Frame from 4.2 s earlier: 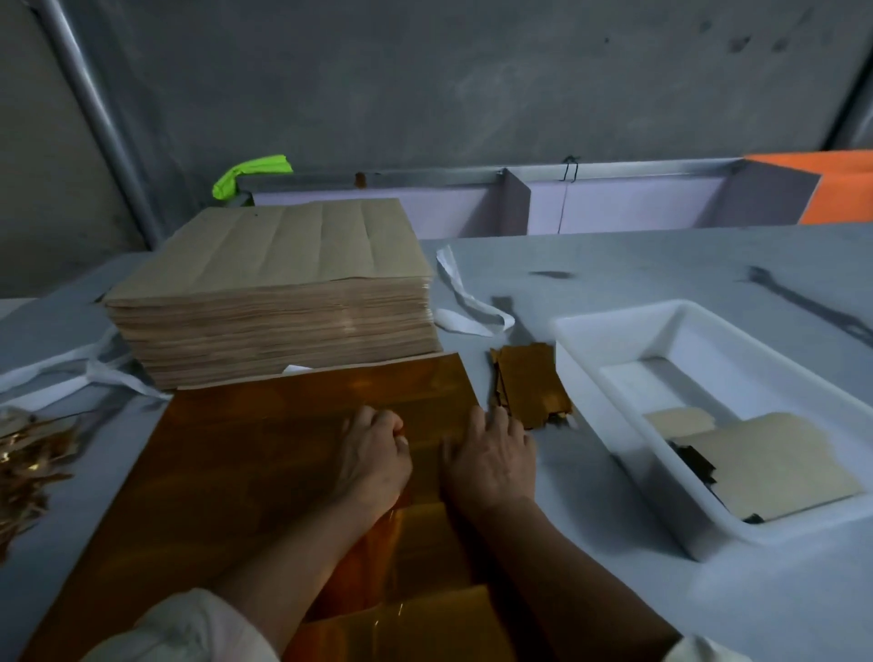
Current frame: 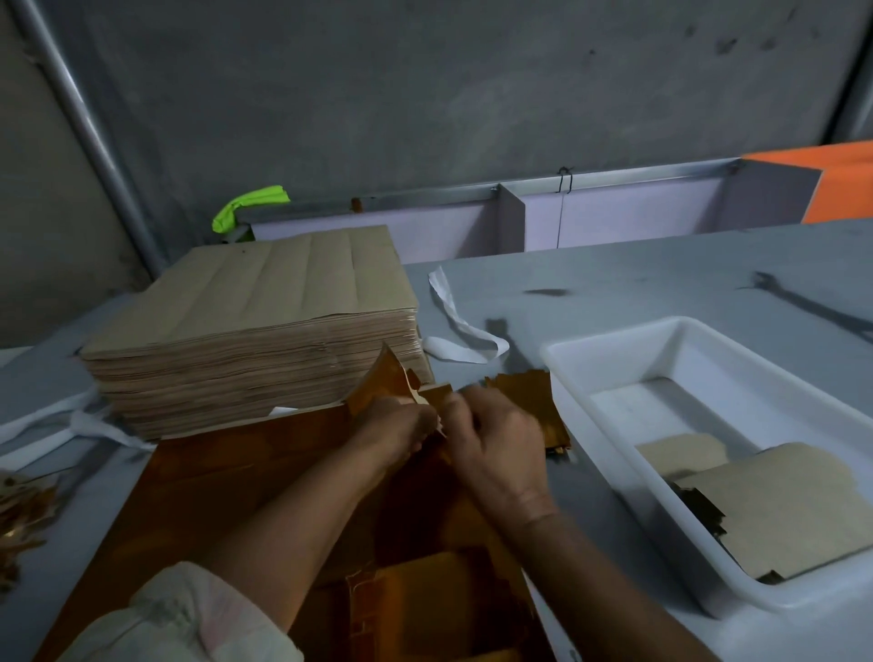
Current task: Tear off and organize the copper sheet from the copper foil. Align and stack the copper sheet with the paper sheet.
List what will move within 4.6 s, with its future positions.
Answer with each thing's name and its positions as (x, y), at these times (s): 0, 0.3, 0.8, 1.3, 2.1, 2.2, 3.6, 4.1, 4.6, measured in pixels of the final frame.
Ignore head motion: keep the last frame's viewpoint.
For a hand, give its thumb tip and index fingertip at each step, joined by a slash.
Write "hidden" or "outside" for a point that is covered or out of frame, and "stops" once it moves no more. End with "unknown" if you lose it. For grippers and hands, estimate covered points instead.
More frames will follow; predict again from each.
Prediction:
large copper foil sheet: (327, 539) (328, 544) (320, 558) (305, 561) (314, 516) (311, 515) (298, 502) stops
small stack of copper-faced paper cutouts: (529, 410) (529, 410) (529, 410) (529, 410) (529, 410) (529, 410) (534, 418) (533, 421) (488, 365)
left hand: (436, 419)/(434, 430) (420, 401)/(422, 407) (347, 432)/(356, 434) (321, 477)/(309, 453) (321, 472)/(313, 451) (317, 474)/(310, 453) (517, 400)/(496, 396) (541, 423)/(494, 399) (498, 382)/(480, 368)
right hand: (453, 391)/(448, 415) (477, 398)/(447, 436) (434, 418)/(421, 440) (422, 414)/(405, 438) (449, 396)/(423, 428) (448, 406)/(432, 431) unknown

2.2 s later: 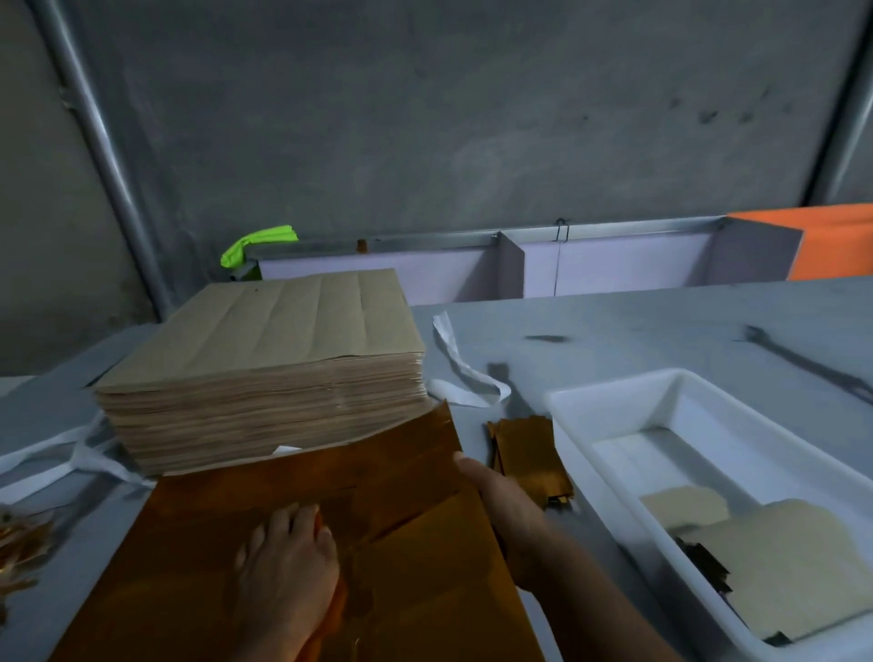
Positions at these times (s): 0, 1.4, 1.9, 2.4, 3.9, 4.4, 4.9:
large copper foil sheet: (314, 560) (299, 549) stops
small stack of copper-faced paper cutouts: (532, 459) (537, 465) (536, 468) (494, 411) (396, 472) (401, 471) (384, 462)
left hand: (320, 516)/(313, 494) (521, 445)/(499, 440) (544, 470)/(497, 444) (503, 427)/(485, 413) unknown

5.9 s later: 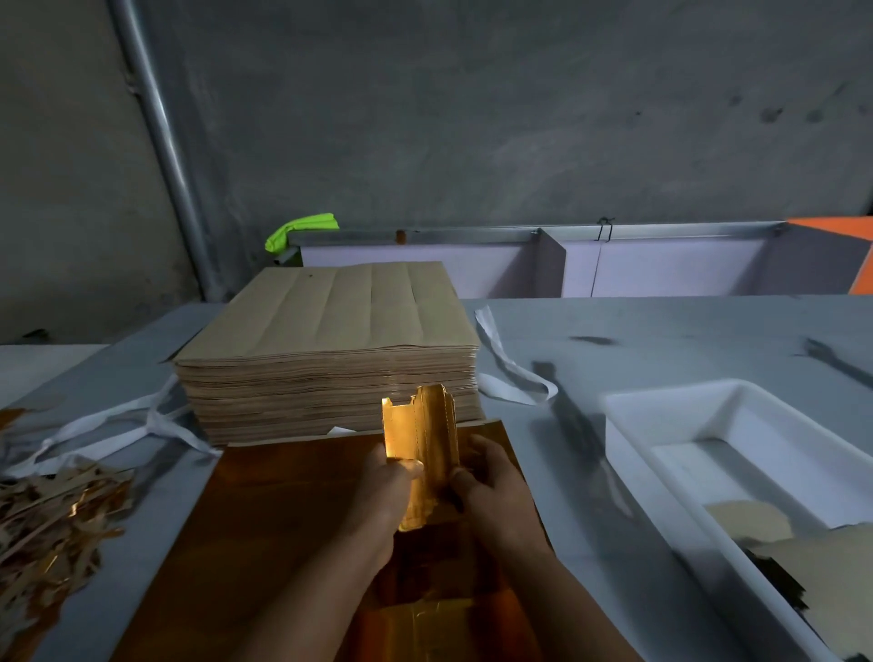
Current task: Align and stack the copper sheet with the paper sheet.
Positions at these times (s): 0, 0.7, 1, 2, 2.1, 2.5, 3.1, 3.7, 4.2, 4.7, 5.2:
small stack of copper-faced paper cutouts: (421, 452) (450, 470) (437, 457) (431, 463) (422, 466) (426, 492) (449, 520) (446, 496) (447, 494) (445, 498) (397, 448)
left hand: (418, 462)/(403, 445) (411, 469)/(434, 460) (399, 469)/(419, 433) (443, 477)/(434, 468) (452, 471)/(445, 474) (444, 494)/(435, 490) (469, 529)/(466, 516) (413, 437)/(432, 472) (427, 441)/(445, 479) (444, 479)/(444, 478) (389, 444)/(386, 456)
right hand: (451, 465)/(461, 432) (460, 477)/(439, 438) (479, 472)/(465, 465) (452, 485)/(462, 454) (445, 485)/(453, 460) (482, 438)/(451, 467) (475, 435)/(453, 441) (465, 461)/(458, 454) (467, 461)/(454, 459) (465, 457)/(451, 455) (431, 495)/(415, 488)

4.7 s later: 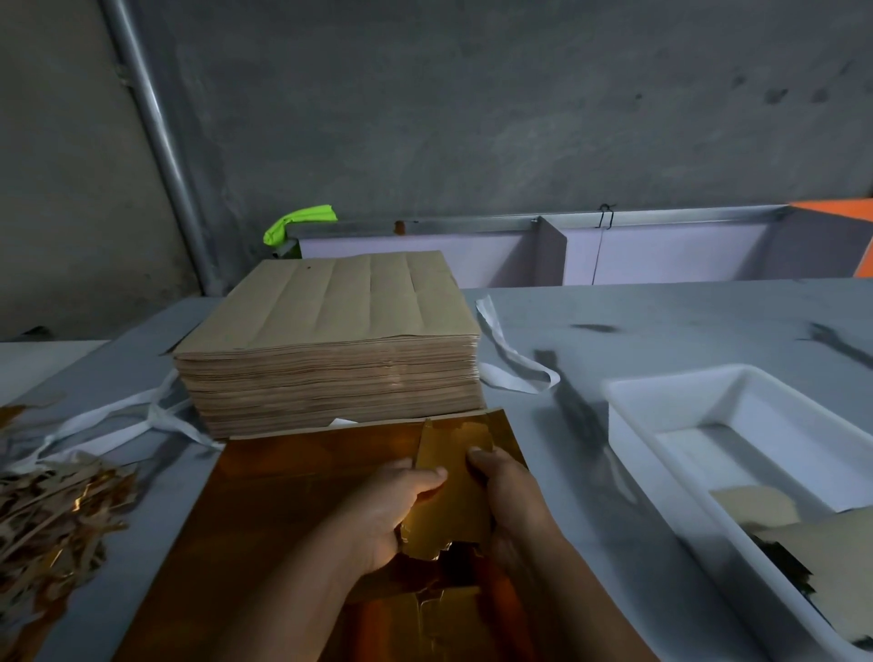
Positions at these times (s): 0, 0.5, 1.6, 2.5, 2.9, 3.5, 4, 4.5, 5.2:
small stack of copper-faced paper cutouts: (447, 487) (399, 439) (406, 444) (410, 445) (410, 446) (396, 444) (395, 441) (372, 442) (401, 439)
left hand: (447, 469)/(446, 468) (390, 435)/(388, 447) (403, 440)/(405, 454) (408, 440)/(432, 448) (403, 442)/(430, 451) (393, 439)/(393, 448) (369, 426)/(369, 448) (366, 441)/(358, 451) (394, 432)/(391, 440)
right hand: (467, 446)/(453, 445) (434, 485)/(417, 479) (428, 488)/(410, 486) (424, 462)/(416, 448) (422, 471)/(420, 438) (441, 473)/(428, 478) (436, 452)/(439, 477) (494, 438)/(492, 456) (430, 469)/(424, 457)

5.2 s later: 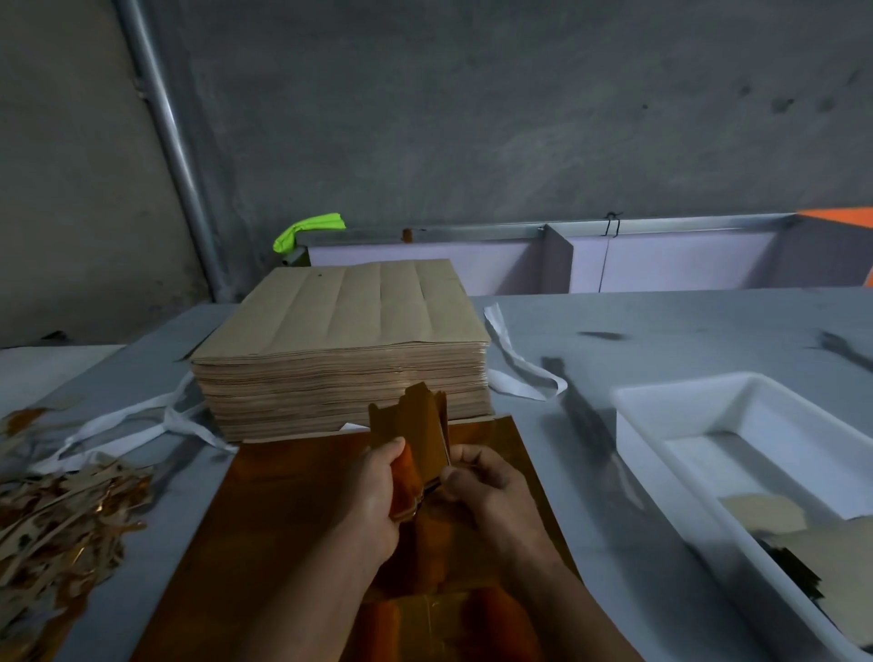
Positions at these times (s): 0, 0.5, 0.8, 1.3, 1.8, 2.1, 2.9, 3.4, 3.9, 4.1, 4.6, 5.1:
small stack of copper-faced paper cutouts: (412, 444) (415, 452) (416, 453) (423, 461) (423, 472) (398, 488) (425, 540) (431, 511) (453, 459) (468, 465) (465, 461) (480, 456)
left hand: (405, 436)/(401, 444) (409, 448)/(425, 461) (409, 451)/(426, 460) (409, 464)/(416, 471) (403, 467)/(390, 463) (391, 482)/(389, 481) (415, 454)/(435, 488) (425, 502)/(435, 488) (453, 472)/(454, 460) (464, 486)/(464, 475) (462, 484)/(456, 472) (469, 481)/(473, 473)
right hand: (441, 473)/(435, 461) (445, 471)/(428, 446) (452, 471)/(434, 450) (483, 458)/(468, 434) (484, 470)/(474, 446) (537, 445)/(516, 426) (449, 466)/(421, 465) (507, 428)/(501, 426) (479, 466)/(464, 441) (481, 489)/(473, 445) (488, 485)/(473, 468) (496, 488)/(481, 480)

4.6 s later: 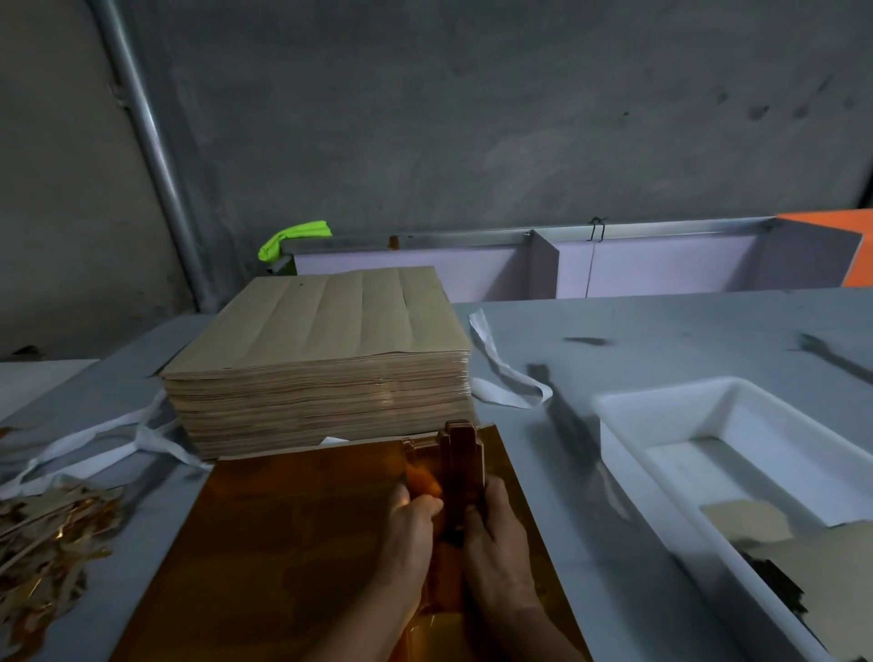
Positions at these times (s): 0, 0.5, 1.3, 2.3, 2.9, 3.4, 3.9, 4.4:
small stack of copper-faced paper cutouts: (446, 475) (461, 470) (453, 468) (427, 453) (430, 475) (450, 468) (446, 499) (448, 478)
left hand: (443, 499)/(438, 486) (450, 496)/(454, 488) (421, 437)/(416, 424) (421, 457)/(425, 432) (411, 468)/(415, 457) (442, 452)/(446, 471) (412, 467)/(403, 444) (409, 477)/(406, 462)
right hand: (470, 499)/(454, 482) (477, 502)/(463, 495) (470, 495)/(457, 489) (456, 465)/(474, 425) (445, 483)/(450, 466) (447, 479)/(453, 486) (459, 486)/(454, 484) (480, 470)/(490, 459)

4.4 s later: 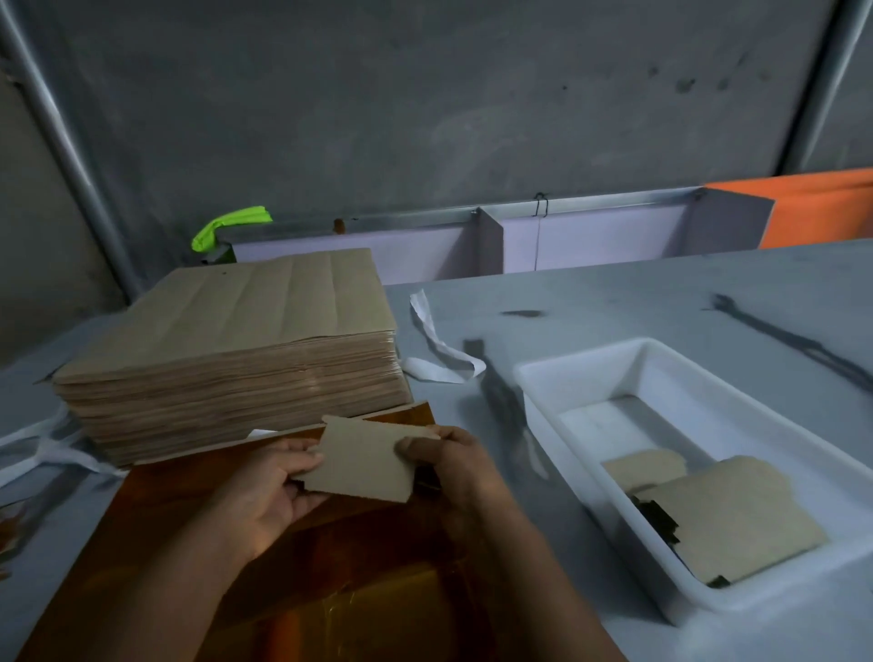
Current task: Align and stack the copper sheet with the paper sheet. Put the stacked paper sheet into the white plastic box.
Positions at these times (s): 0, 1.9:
left hand: (326, 462)/(326, 447) (542, 438)/(594, 413)

